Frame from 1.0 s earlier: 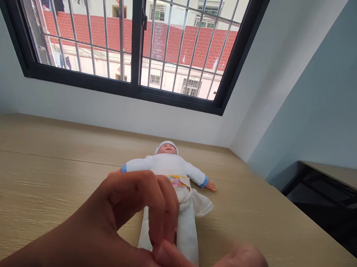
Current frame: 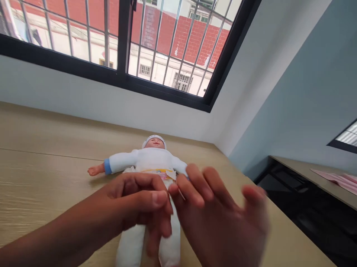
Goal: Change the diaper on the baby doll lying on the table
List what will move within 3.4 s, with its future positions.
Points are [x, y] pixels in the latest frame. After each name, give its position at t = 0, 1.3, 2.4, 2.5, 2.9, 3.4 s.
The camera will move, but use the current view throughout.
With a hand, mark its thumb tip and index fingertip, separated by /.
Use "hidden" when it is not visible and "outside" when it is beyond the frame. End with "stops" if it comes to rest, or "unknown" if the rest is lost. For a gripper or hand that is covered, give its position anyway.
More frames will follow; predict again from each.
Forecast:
right hand: [241, 170]/[222, 201] [214, 166]/[195, 207] [215, 167]/[199, 210] [213, 166]/[198, 209] [205, 170]/[198, 212] [211, 168]/[198, 209]

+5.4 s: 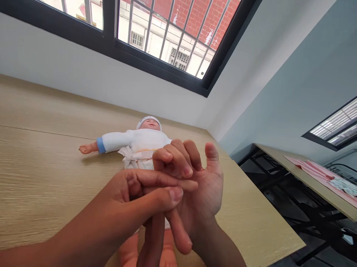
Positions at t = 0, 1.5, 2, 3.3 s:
right hand: [219, 136]/[199, 172] [191, 219]/[235, 226] [189, 215]/[234, 221] unknown

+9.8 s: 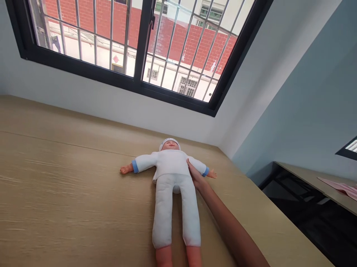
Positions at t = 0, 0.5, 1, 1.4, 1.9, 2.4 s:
white diaper with orange waistband: hidden hidden outside outside outside [248, 256]

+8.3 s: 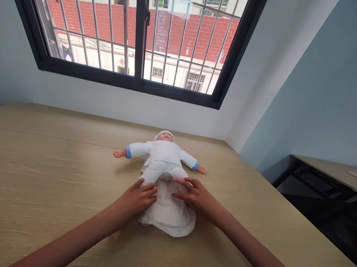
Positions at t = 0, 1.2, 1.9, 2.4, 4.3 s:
baby doll in white outfit: [165, 161] [165, 161] [165, 161] [165, 161] [156, 144]
white diaper with orange waistband: [167, 205] [164, 163] [164, 161] [165, 162] hidden
left hand: [154, 207]/[155, 200] [153, 149]/[153, 149] [150, 147]/[153, 147] [150, 147]/[151, 146] [174, 174]/[182, 169]
right hand: [179, 201]/[172, 195] [176, 151]/[177, 150] [180, 152]/[177, 148] [191, 155]/[188, 151] unknown

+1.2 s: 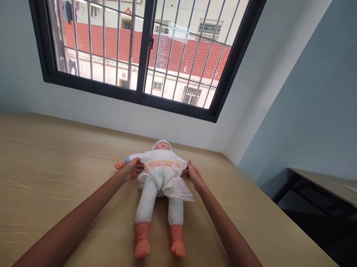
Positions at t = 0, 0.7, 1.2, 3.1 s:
left hand: [152, 163]/[152, 163] [149, 161]/[152, 160] [149, 160]/[150, 159] [173, 191]/[182, 185]
right hand: [176, 165]/[176, 164] [179, 166]/[176, 161] [191, 170]/[188, 165] unknown

